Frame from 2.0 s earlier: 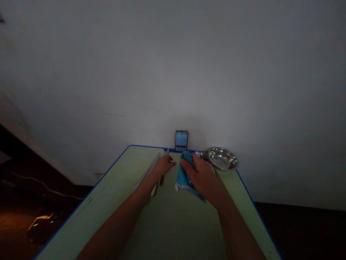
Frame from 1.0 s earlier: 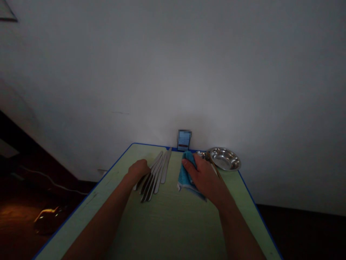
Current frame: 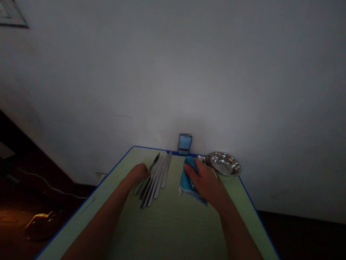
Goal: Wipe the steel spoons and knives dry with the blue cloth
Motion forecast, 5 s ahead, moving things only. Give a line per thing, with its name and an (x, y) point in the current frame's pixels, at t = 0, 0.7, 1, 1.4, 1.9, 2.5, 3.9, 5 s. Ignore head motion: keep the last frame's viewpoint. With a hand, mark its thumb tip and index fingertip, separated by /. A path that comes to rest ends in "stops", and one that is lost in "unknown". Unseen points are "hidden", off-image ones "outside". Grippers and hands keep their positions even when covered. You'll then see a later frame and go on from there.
blue cloth: (189, 179) (189, 176) (188, 174) (187, 171) (194, 157) (179, 161) (194, 161) (176, 167)
steel table knife: (148, 173) (151, 170) (161, 161) (165, 161) (164, 160) (168, 159) (165, 167) (166, 165)
left hand: (150, 174)/(147, 172) (153, 168)/(148, 172) (162, 163)/(157, 167) (165, 163)/(161, 167) (165, 160)/(162, 166) (168, 160)/(166, 166) (166, 169)/(162, 174) (167, 167)/(163, 173)
right hand: (186, 165)/(190, 173) (186, 162)/(189, 170) (186, 161)/(189, 168) (186, 158)/(188, 166) (195, 149)/(197, 142) (180, 160)/(179, 152) (194, 154)/(193, 150) (176, 164)/(174, 158)

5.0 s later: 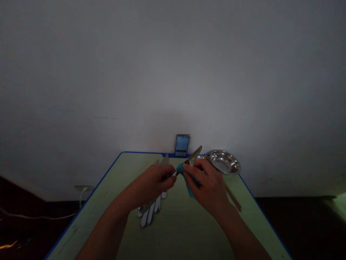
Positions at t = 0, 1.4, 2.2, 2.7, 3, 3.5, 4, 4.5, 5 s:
blue cloth: (188, 178) (205, 170) (209, 167) (199, 171) (191, 177) (196, 174) (203, 170) (206, 168) (190, 177)
steel table knife: (173, 176) (172, 183) (172, 185) (173, 173) (175, 173) (173, 176) (171, 180) (169, 181) (174, 177)
left hand: (175, 178)/(170, 185) (173, 185)/(169, 192) (172, 189)/(168, 196) (174, 175)/(172, 182) (178, 176)/(174, 182) (174, 177)/(171, 184) (172, 182)/(168, 189) (171, 184)/(166, 191) (175, 180)/(171, 187)
right hand: (188, 173)/(184, 166) (202, 161)/(202, 157) (208, 158)/(207, 154) (199, 165)/(196, 159) (191, 172)/(186, 166) (195, 167)/(191, 162) (202, 162)/(199, 157) (206, 158)/(205, 154) (191, 172)/(187, 165)

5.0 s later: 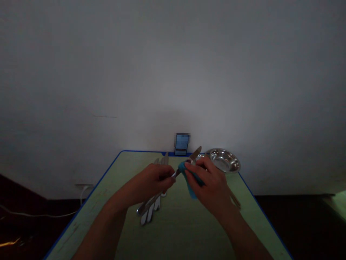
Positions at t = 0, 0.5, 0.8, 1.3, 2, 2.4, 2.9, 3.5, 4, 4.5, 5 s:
blue cloth: (189, 177) (189, 178) (193, 175) (201, 170) (206, 165) (204, 166) (202, 168) (196, 171) (192, 173) (194, 173) (199, 170)
steel table knife: (172, 177) (173, 178) (172, 181) (169, 183) (170, 180) (170, 170) (167, 168) (172, 168) (176, 168) (175, 170) (173, 173)
left hand: (174, 179)/(170, 187) (173, 180)/(167, 188) (172, 181)/(165, 189) (170, 185)/(164, 193) (172, 184)/(166, 194) (172, 174)/(164, 185) (170, 165)/(166, 178) (173, 166)/(176, 178) (177, 167)/(181, 175) (176, 169)/(178, 179) (175, 173)/(176, 182)
right hand: (189, 171)/(185, 164) (188, 172)/(185, 165) (192, 167)/(189, 162) (200, 162)/(197, 157) (208, 157)/(206, 151) (205, 158)/(204, 151) (203, 159)/(201, 153) (196, 165)/(194, 158) (191, 169)/(188, 162) (194, 167)/(190, 162) (199, 163)/(196, 158)

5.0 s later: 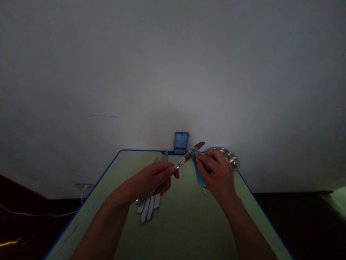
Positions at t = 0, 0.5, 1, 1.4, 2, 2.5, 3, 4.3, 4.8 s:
blue cloth: (200, 167) (204, 165) (207, 164) (207, 163) (188, 176) (190, 174) (196, 171) (208, 162) (189, 174)
steel table knife: (174, 170) (173, 171) (171, 173) (171, 173) (173, 172) (174, 173) (173, 174) (172, 177) (171, 172)
right hand: (199, 160)/(196, 155) (203, 157)/(200, 153) (206, 155)/(204, 151) (208, 155)/(206, 150) (188, 171)/(184, 165) (189, 168)/(185, 163) (195, 162)/(192, 157) (209, 153)/(206, 149) (188, 170)/(184, 163)

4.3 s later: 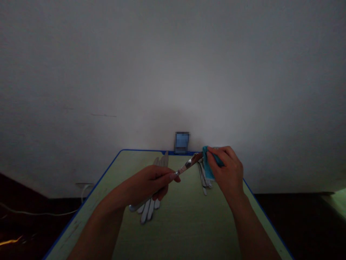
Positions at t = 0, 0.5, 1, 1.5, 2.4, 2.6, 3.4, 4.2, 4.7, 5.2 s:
blue cloth: (209, 162) (190, 175) (190, 173) (198, 170) (208, 163) (210, 163) (203, 163) (186, 167) (189, 170) (193, 168)
steel table knife: (172, 177) (172, 173) (172, 173) (171, 174) (170, 175) (170, 175) (175, 166) (186, 163) (190, 167) (192, 170)
left hand: (176, 176)/(179, 186) (176, 172)/(178, 182) (176, 172)/(177, 182) (176, 174)/(176, 183) (176, 174)/(176, 185) (175, 174)/(176, 185) (179, 162)/(183, 171) (186, 171)/(187, 183) (185, 178)/(184, 189) (186, 184)/(188, 193)
right hand: (210, 153)/(207, 149) (189, 170)/(185, 163) (190, 168)/(186, 163) (198, 161)/(194, 157) (208, 154)/(205, 150) (208, 154)/(206, 149) (213, 147)/(210, 150) (192, 161)/(189, 157) (193, 163)/(190, 159) (200, 160)/(196, 160)

